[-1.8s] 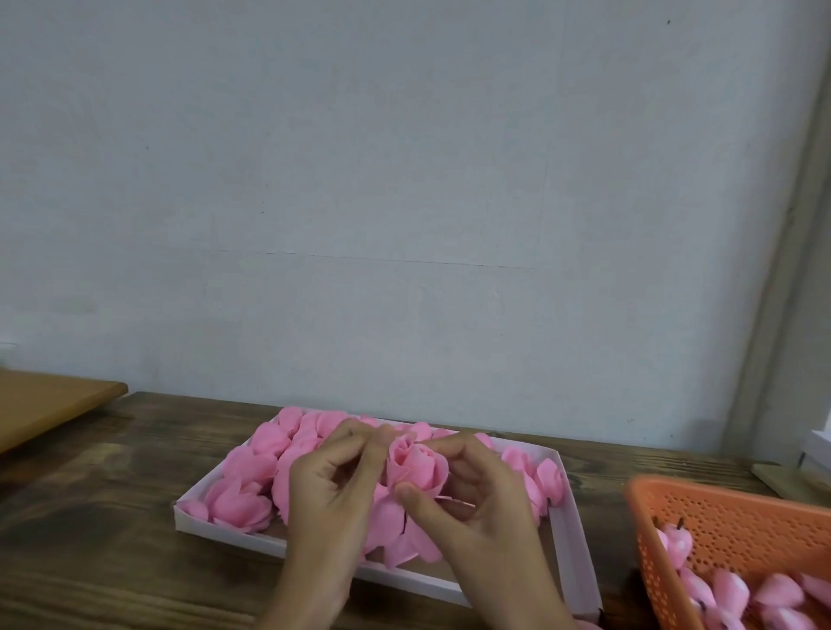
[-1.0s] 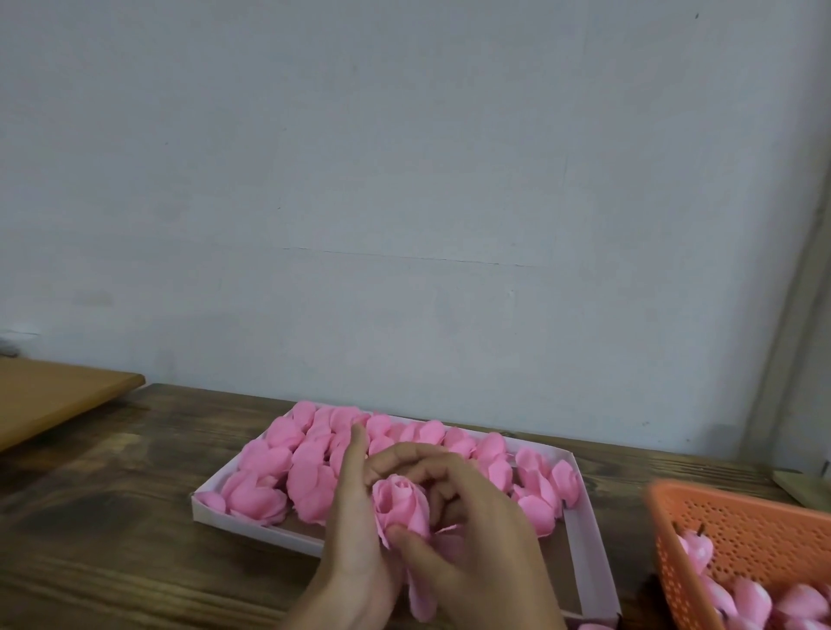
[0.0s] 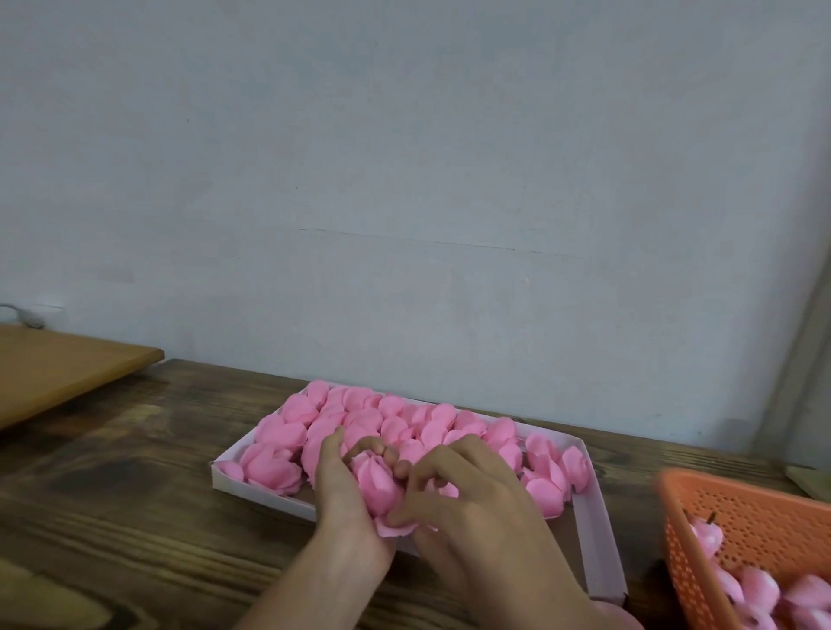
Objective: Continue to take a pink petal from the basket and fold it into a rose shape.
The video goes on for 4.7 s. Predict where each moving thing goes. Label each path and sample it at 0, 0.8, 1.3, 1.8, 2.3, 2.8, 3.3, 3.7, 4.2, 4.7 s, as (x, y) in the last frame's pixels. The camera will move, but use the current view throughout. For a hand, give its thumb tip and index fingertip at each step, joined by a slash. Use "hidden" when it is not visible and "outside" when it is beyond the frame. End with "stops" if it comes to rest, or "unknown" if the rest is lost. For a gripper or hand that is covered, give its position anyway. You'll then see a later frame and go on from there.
pink foam rose: (378, 488) (398, 475) (400, 483) (406, 481) (391, 476) (371, 472) (373, 467) (386, 468) (393, 470) (393, 475)
left hand: (346, 418)/(379, 454) (358, 396)/(417, 439) (375, 407)/(407, 459) (380, 401)/(427, 458) (388, 407)/(393, 462) (351, 389)/(369, 426) (359, 387)/(378, 430) (374, 390)/(403, 426) (386, 397)/(408, 437) (390, 395)/(412, 453)
right hand: (402, 523)/(388, 530) (409, 511)/(395, 500) (413, 508)/(417, 496) (405, 523)/(402, 505) (417, 488)/(402, 505) (398, 517)/(423, 498) (382, 524)/(388, 484) (399, 518)/(401, 489) (390, 525)/(395, 474) (420, 503)/(431, 505)

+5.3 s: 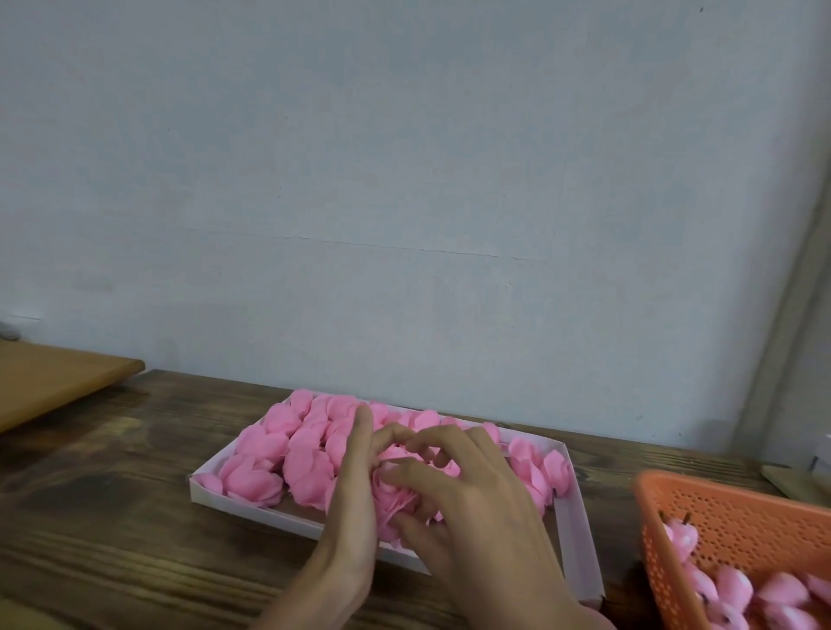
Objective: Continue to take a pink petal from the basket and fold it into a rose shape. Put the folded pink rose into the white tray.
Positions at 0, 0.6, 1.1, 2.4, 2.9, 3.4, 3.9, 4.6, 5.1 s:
pink foam rose: (392, 491) (415, 514) (428, 497) (384, 467) (384, 467) (400, 491) (421, 480) (513, 532) (521, 552)
left hand: (382, 404)/(437, 449) (371, 408)/(429, 404) (434, 589)/(458, 487) (439, 450)/(451, 474) (441, 441)/(433, 479) (425, 424)/(431, 479) (441, 425)/(439, 438) outside/(381, 628) outside/(380, 629)
right hand: (397, 542)/(378, 494) (391, 531)/(386, 476) (408, 503)/(407, 458) (397, 472)/(391, 502) (392, 475)/(372, 470) (393, 488)/(389, 483) (409, 487)/(426, 459) (518, 527)/(512, 514) (475, 475)/(499, 443)

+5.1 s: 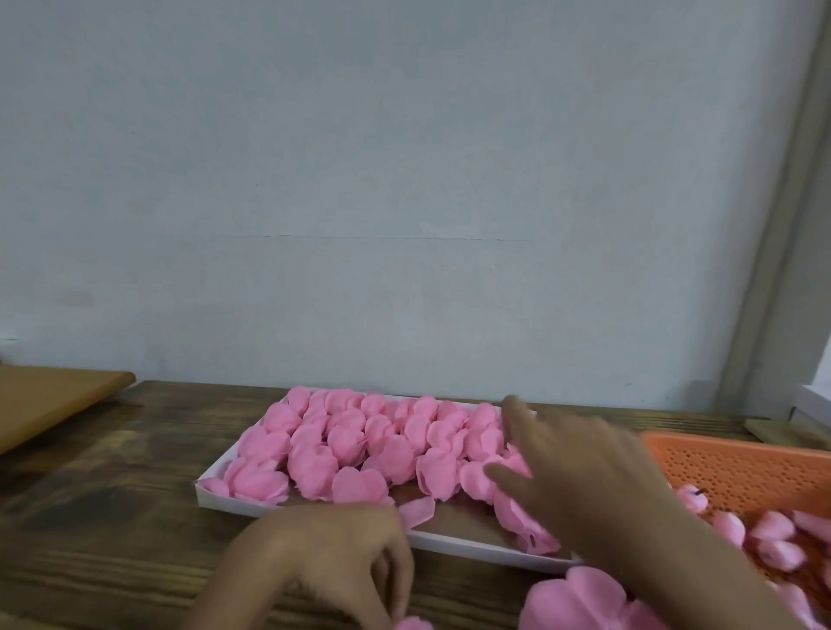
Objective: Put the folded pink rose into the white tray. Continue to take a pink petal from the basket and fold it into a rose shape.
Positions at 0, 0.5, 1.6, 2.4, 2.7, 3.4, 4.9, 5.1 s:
pink rosebud core with stem: hidden hidden hidden (423, 453) (427, 455) (429, 468) (440, 445) (444, 443)
pink lobed petal sheet: (414, 625) hidden hidden (407, 489) (408, 486) (423, 499) (422, 479) (423, 478)

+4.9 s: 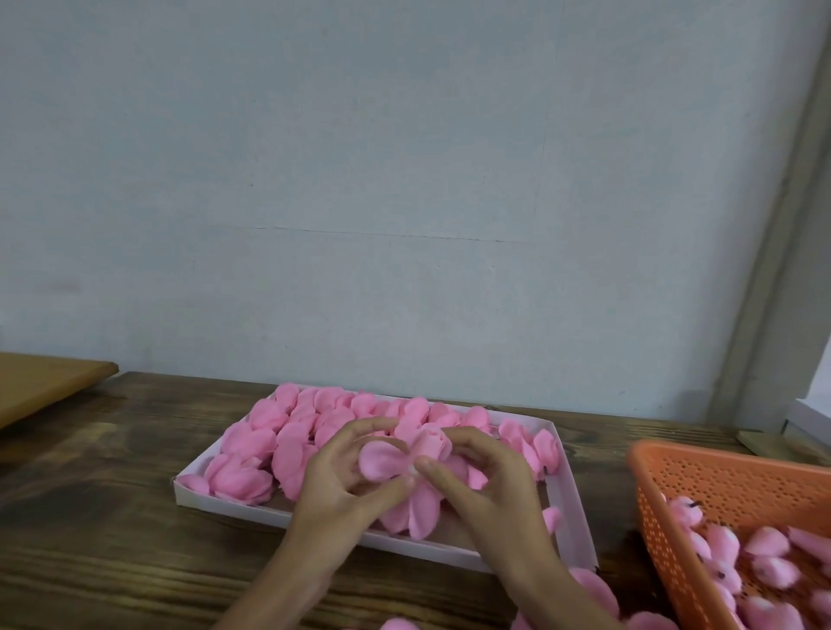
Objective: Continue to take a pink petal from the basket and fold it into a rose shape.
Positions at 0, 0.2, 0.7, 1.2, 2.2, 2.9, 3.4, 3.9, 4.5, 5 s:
pink rosebud core with stem: (431, 448) (436, 446) (415, 464) (426, 462) (428, 466) (378, 497) (327, 491) (330, 494) (348, 500) (363, 492)
pink lobed petal sheet: (412, 483) (412, 482) (404, 500) (409, 497) (416, 498) (396, 551) (362, 519) (363, 521) (361, 530) (375, 518)
left hand: (417, 475)/(396, 423) (401, 453)/(393, 426) (396, 451)/(401, 440) (392, 441)/(414, 443) (398, 445)/(409, 451) (362, 437)/(394, 486) (307, 429)/(326, 473) (312, 434)/(340, 463) (326, 426)/(358, 483) (344, 428)/(382, 490)
right hand: (418, 463)/(421, 443) (422, 457)/(427, 440) (405, 476)/(409, 459) (410, 476)/(425, 425) (406, 472)/(418, 461) (376, 520)/(410, 511) (380, 556)/(356, 544) (359, 565)/(346, 550) (358, 535)/(360, 540) (367, 520)/(387, 518)

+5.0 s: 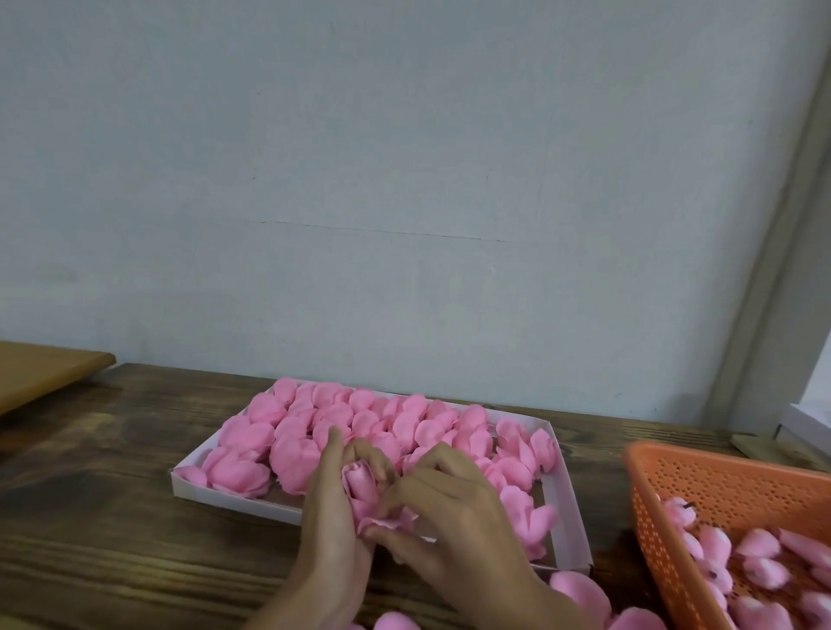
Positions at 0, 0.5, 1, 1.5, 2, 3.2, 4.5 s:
pink rosebud core with stem: (362, 486) (376, 496) (360, 491) (331, 477) (338, 481) (353, 487) (362, 491)
pink lobed petal sheet: (374, 512) (380, 516) (367, 513) (351, 507) (354, 507) (358, 502) (366, 505)
left hand: (345, 422)/(381, 485) (373, 435)/(406, 504) (366, 426)/(374, 483) (327, 413)/(341, 470) (337, 419)/(347, 476) (347, 423)/(372, 463) (357, 428)/(395, 465)
right hand: (366, 514)/(386, 512) (372, 517)/(402, 456) (355, 535)/(397, 456) (369, 531)/(398, 481) (370, 517)/(389, 511) (362, 550)/(376, 487) (371, 517)/(373, 491)

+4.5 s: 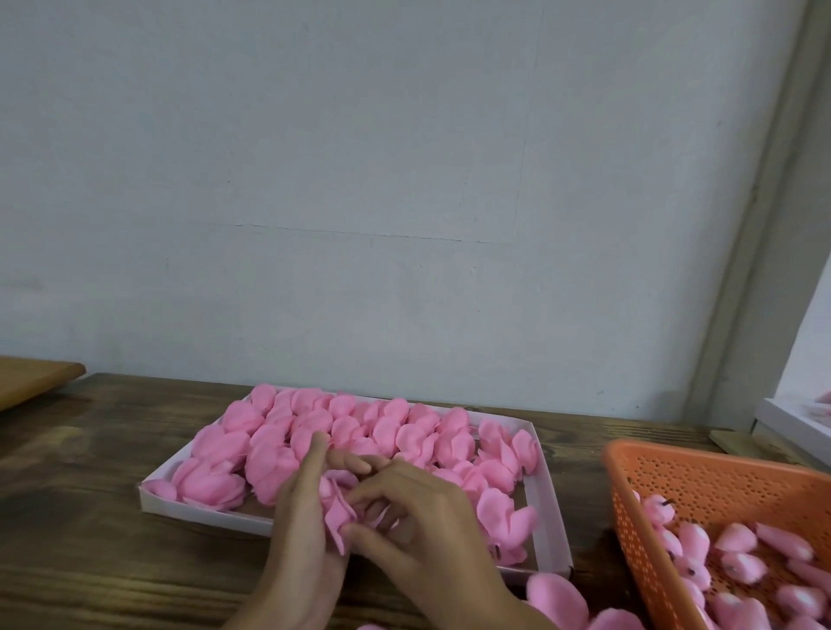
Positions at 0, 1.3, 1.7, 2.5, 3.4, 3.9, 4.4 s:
pink rosebud core with stem: (335, 500) (351, 480) (345, 489) (315, 477) (336, 491) (345, 513) (339, 485)
pink lobed petal sheet: (339, 514) (354, 485) (349, 495) (318, 481) (336, 491) (347, 517) (344, 491)
left hand: (330, 434)/(369, 472) (396, 470)/(410, 456) (403, 470)/(409, 490) (378, 453)/(372, 472) (371, 492)/(363, 502) (350, 436)/(358, 479) (388, 481)/(387, 510)
right hand: (345, 526)/(346, 499) (356, 496)/(356, 469) (354, 482)/(336, 486) (397, 486)/(381, 456) (355, 518)/(325, 484) (335, 545)/(343, 487) (349, 487)/(332, 495)

